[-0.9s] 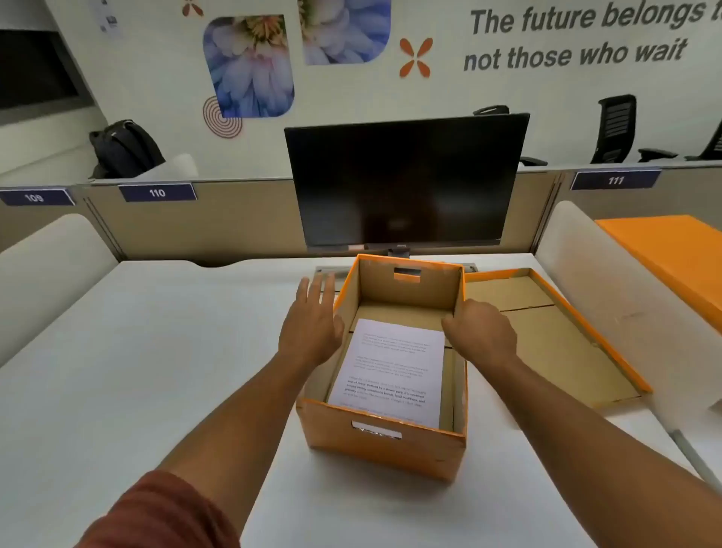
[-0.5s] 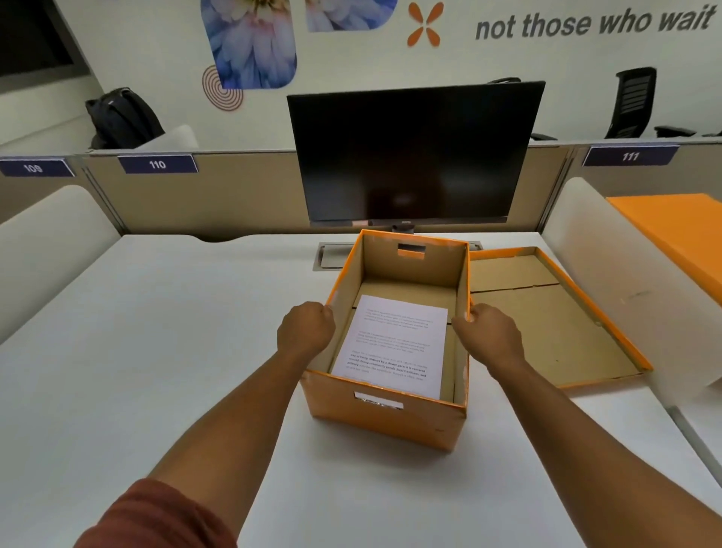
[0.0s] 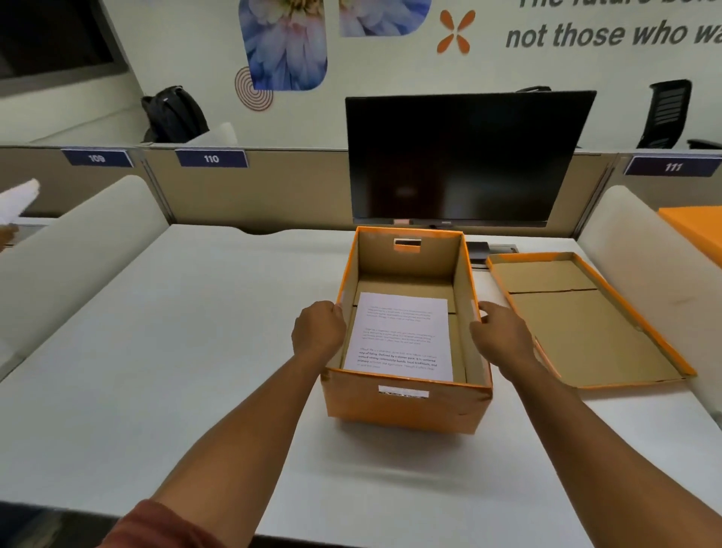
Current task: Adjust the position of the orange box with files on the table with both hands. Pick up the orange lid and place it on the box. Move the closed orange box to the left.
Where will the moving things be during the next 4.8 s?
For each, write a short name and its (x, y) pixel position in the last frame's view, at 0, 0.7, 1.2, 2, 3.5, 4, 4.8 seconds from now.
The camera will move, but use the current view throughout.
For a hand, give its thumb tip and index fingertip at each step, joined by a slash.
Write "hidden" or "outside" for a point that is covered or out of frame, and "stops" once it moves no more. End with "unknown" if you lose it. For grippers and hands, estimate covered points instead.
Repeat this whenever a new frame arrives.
orange cardboard box with papers: (406, 333) (389, 344) (386, 418) stops
orange box lid: (581, 321) (581, 321) (581, 321) (586, 309) (417, 214) (397, 298) (394, 309)
left hand: (333, 304)/(334, 327) (327, 322)/(318, 315) (464, 310)/(460, 294) (494, 292)/(493, 290) (321, 304)/(333, 314) (303, 328)/(313, 353) (310, 336)/(314, 354)
right hand: (477, 322)/(479, 301) (464, 335)/(468, 323) (536, 353)/(537, 340) (571, 349)/(568, 354) (542, 305)/(530, 290) (478, 371)/(469, 374) (471, 370)/(461, 375)

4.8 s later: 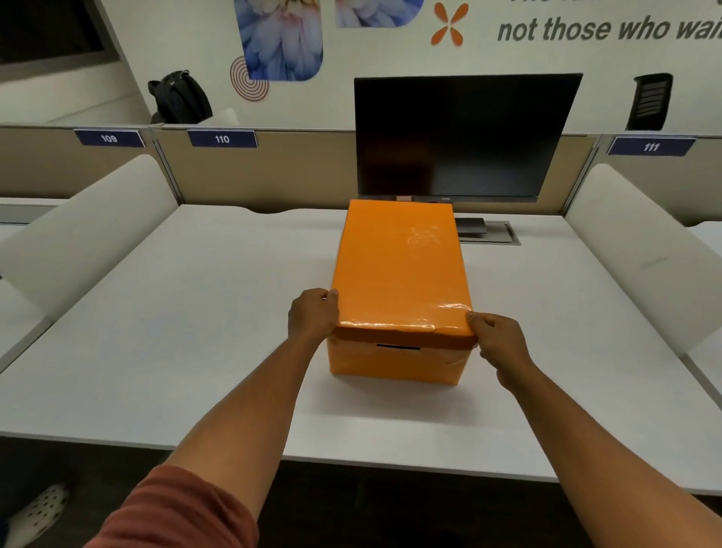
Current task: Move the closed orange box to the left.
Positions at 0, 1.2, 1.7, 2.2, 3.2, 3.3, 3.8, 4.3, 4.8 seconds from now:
orange cardboard box with papers: (397, 358) (397, 358) (397, 358) (398, 356) (197, 306) (176, 304) (123, 299) (114, 299) (106, 297)
orange box lid: (402, 269) (401, 273) (398, 278) (400, 270) (215, 233) (195, 233) (143, 229) (121, 229) (111, 227)
left hand: (331, 286)/(333, 304) (363, 233)/(352, 225) (351, 239)/(347, 231) (346, 244)/(344, 270) (172, 216)/(172, 218) (154, 216)/(155, 219) (99, 220)/(101, 225) (130, 222)/(120, 222) (123, 220)/(108, 210)
right hand: (473, 310)/(464, 316) (429, 240)/(437, 222) (427, 246)/(432, 233) (452, 254)/(448, 266) (257, 220)/(280, 216) (236, 220)/(257, 215) (180, 221)/(200, 212) (168, 225)/(189, 226) (158, 232)/(182, 228)

